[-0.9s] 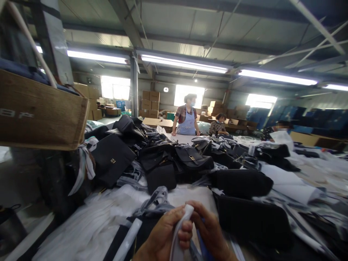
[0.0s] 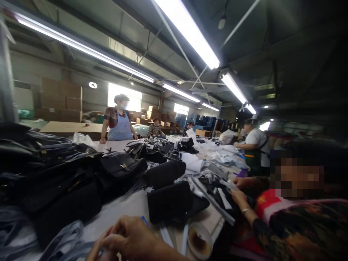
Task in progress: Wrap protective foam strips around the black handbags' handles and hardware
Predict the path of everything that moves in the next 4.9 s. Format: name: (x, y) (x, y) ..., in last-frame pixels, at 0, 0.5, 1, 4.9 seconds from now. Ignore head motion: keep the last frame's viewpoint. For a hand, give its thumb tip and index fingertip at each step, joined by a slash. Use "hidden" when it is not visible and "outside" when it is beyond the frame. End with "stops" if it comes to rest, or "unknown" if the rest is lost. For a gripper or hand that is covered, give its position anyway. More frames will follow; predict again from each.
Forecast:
right hand: (102, 245)/(108, 244) (115, 227)/(113, 233) outside unknown

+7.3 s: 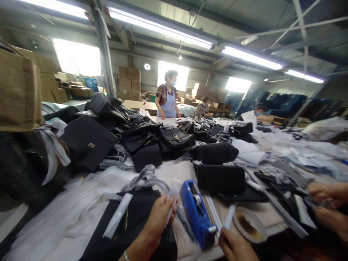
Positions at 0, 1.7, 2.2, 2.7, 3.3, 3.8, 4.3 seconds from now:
white foam strip: (172, 199) (177, 194) (172, 194) (169, 197) (168, 201) (171, 201) (167, 198)
right hand: (217, 237)/(221, 244) (186, 210)/(182, 191) (173, 203)/(170, 190) (176, 198)/(173, 195) (178, 198)/(170, 192) (172, 187)/(173, 193) (169, 185)/(172, 193)

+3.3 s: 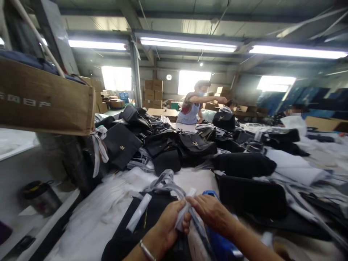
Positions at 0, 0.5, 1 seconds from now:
left hand: (186, 198)/(190, 208) (188, 196)/(196, 211) (186, 198)/(183, 208)
right hand: (196, 209)/(187, 200) (189, 195)/(190, 202) (187, 193)/(189, 202)

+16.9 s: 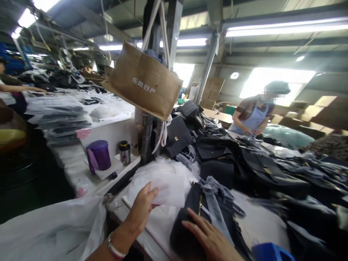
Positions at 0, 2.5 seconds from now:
black handbag with gold zippers: (207, 225) (224, 218)
thin white foam sheet: (166, 188) (202, 185)
left hand: (161, 187)/(162, 180) (215, 187)/(219, 186)
right hand: (206, 246)/(184, 224) (209, 189)/(219, 184)

